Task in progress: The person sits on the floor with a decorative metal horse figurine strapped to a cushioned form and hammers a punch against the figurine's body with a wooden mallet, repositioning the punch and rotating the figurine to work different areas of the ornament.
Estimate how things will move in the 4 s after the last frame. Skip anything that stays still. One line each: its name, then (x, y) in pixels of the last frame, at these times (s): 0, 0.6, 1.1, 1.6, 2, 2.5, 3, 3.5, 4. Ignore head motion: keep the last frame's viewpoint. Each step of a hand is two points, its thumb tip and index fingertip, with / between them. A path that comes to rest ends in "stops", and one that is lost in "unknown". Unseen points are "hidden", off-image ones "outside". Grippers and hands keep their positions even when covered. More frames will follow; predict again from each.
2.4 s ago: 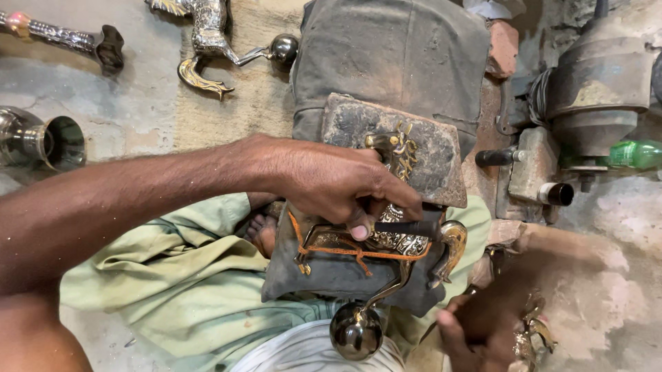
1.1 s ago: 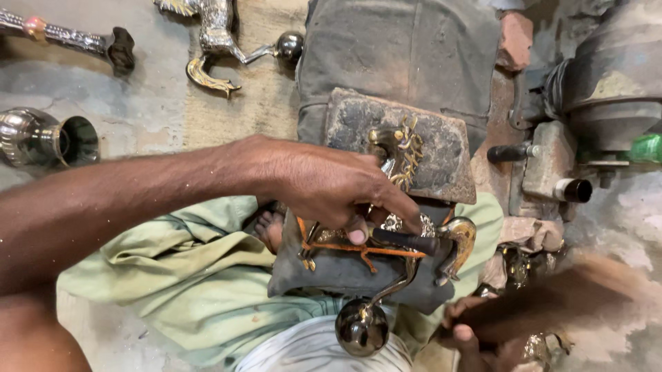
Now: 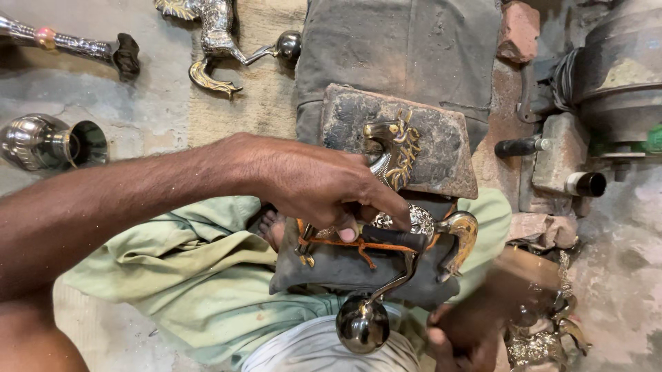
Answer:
wooden mallet stick: (502, 298) (434, 254) (419, 240) (471, 196) (424, 156) (436, 112) (399, 136) (411, 82) (450, 53)
dark metal punch: (391, 237) (227, 126) (256, 131) (297, 139) (327, 164) (314, 159) (304, 158) (291, 163) (288, 161)
left hand: (356, 247)/(413, 232) (218, 144)/(237, 113) (300, 110)/(296, 105) (301, 180)/(306, 132) (284, 176)/(339, 143) (292, 177)/(325, 137) (289, 176)/(308, 131) (277, 182)/(294, 135) (284, 183)/(289, 133)
right hand: (432, 326)/(457, 307) (402, 302)/(423, 277) (392, 288)/(410, 263) (448, 245)/(472, 234) (438, 216)/(466, 179) (447, 204)/(458, 159) (459, 184)/(462, 132) (447, 163)/(454, 111) (459, 137)/(453, 81)

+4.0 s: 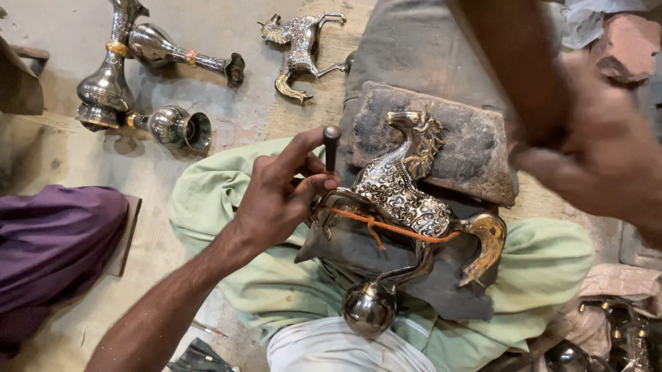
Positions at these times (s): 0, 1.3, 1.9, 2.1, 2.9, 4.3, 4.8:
wooden mallet stick: (512, 62) (448, 45) (429, 104) (448, 44) (422, 134) (415, 117) (513, 162)
dark metal punch: (331, 155) (320, 160) (320, 159) (321, 161) (326, 170) (322, 170) (310, 132)
left hand: (327, 176)/(334, 129) (323, 182)/(319, 136) (324, 184)/(320, 137) (323, 187)/(321, 139) (321, 192)/(326, 148) (321, 195)/(322, 148) (325, 172)/(320, 127)
right hand: (519, 151)/(515, 91) (490, 121)/(496, 76) (499, 124)/(498, 97) (497, 134)/(498, 97) (503, 161)/(496, 119) (503, 157)/(499, 119) (510, 243)/(544, 204)

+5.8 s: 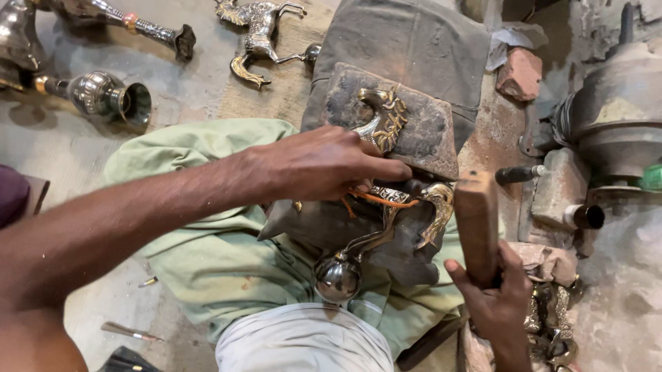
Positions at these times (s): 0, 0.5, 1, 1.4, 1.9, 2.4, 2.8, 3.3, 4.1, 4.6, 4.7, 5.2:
wooden mallet stick: (478, 227) (491, 249) (443, 232) (499, 254) (476, 255) (465, 235) (572, 291) (542, 270) (479, 232) (500, 239) (552, 264) (491, 251)
dark metal punch: (398, 186) (393, 192) (392, 192) (399, 192) (410, 195) (410, 193) (416, 195) (416, 194) stops
left hand: (358, 183)/(410, 174) (358, 185)/(402, 184) (358, 186)/(400, 186) (360, 188)/(405, 183) (369, 181)/(414, 185) (380, 185)/(410, 180) (384, 181)/(414, 183) (388, 182)/(419, 184) (387, 181)/(416, 182) (388, 174)/(412, 176) (381, 174)/(410, 178) (384, 172)/(416, 178)
right hand: (449, 265)/(491, 241) (438, 256)/(461, 246) (436, 271)/(462, 257) (439, 273)/(474, 247) (444, 270)/(472, 253) (445, 266)/(479, 256) (461, 259)/(485, 259) (453, 253)/(473, 261) (455, 257)/(490, 251) (459, 254)/(484, 253) (457, 252)/(484, 246) (447, 253)/(488, 241)

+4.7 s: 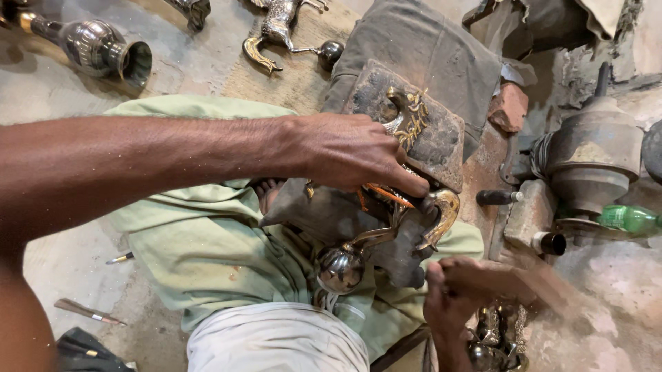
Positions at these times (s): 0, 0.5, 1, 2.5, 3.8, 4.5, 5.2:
wooden mallet stick: (517, 284) (467, 266) (451, 242) (496, 246) (579, 270) (521, 245) (480, 213)
dark metal punch: (416, 200) (415, 198) (413, 194) (412, 192) (399, 184) (393, 181) (395, 173)
left hand: (382, 179)/(410, 186) (386, 177)/(417, 187) (379, 172)/(416, 184) (382, 173)/(427, 184) (367, 176)/(415, 179) (355, 171)/(409, 175) (359, 173)/(412, 167)
right hand: (434, 264)/(458, 261) (426, 264)/(465, 256) (431, 266)/(466, 262) (475, 253)/(510, 251) (489, 237)/(525, 231) (477, 228)/(501, 230) (474, 235)/(501, 228)

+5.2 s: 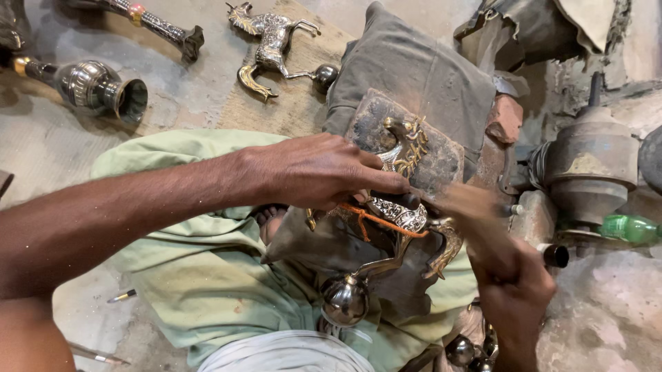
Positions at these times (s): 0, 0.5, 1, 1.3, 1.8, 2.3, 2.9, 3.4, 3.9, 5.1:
wooden mallet stick: (481, 229) (498, 245) (507, 255) (522, 273) (483, 261) (478, 248) (417, 241) (426, 250) (450, 256) (457, 265)
dark metal punch: (395, 197) (391, 191) (384, 192) (370, 193) (362, 191) (363, 185) (361, 183) (339, 155) (377, 202) (387, 209)
left hand: (358, 198)/(411, 192) (364, 201)/(409, 187) (351, 204)/(397, 187) (341, 202)/(385, 189) (337, 198)/(380, 187) (336, 188)/(383, 178) (327, 186)/(380, 175) (332, 162)/(372, 147) (333, 200)/(384, 195) (348, 206)/(395, 202)
right hand: (476, 252)/(504, 244) (470, 268)/(506, 254) (459, 281)/(492, 261) (436, 286)/(479, 260) (421, 291)/(457, 264) (416, 286)/(445, 263) (415, 297)/(444, 262) (417, 297)/(452, 264) (438, 276)/(480, 256) (428, 284)/(465, 265)

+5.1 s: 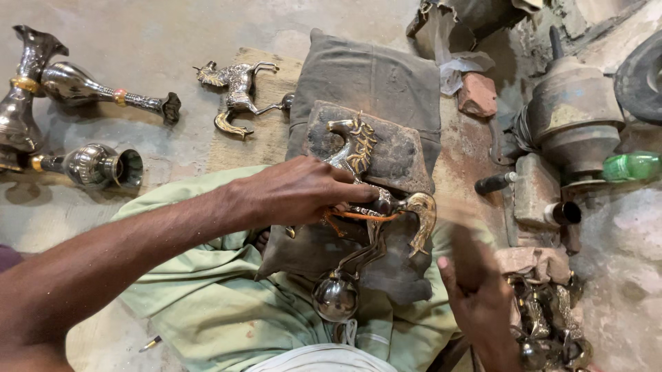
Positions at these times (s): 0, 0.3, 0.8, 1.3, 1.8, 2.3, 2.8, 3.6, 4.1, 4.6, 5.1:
wooden mallet stick: (465, 243) (444, 247) (438, 236) (488, 223) (440, 203) (491, 187) (485, 171) (506, 148) (472, 157) (458, 176) (528, 136)
dark metal punch: (372, 204) (374, 204) (374, 199) (376, 191) (368, 184) (366, 178) (366, 173) stops
left hand: (336, 210)/(376, 195) (332, 205)/(380, 194) (337, 200)/(385, 190) (338, 201)/(384, 180) (341, 193)/(380, 175) (343, 193)/(376, 168) (342, 190)/(382, 161) (348, 193)/(377, 158) (346, 193)/(375, 156) (345, 198)/(373, 159) (345, 195)/(378, 160)
right hand: (443, 269)/(473, 241) (438, 278)/(478, 245) (446, 274)/(477, 245) (453, 254)/(487, 221) (458, 242)/(486, 212) (466, 235)/(500, 192) (463, 237)/(483, 193) (481, 224)/(492, 185) (480, 225)/(491, 187) (491, 223)/(503, 183) (506, 216)/(519, 181)

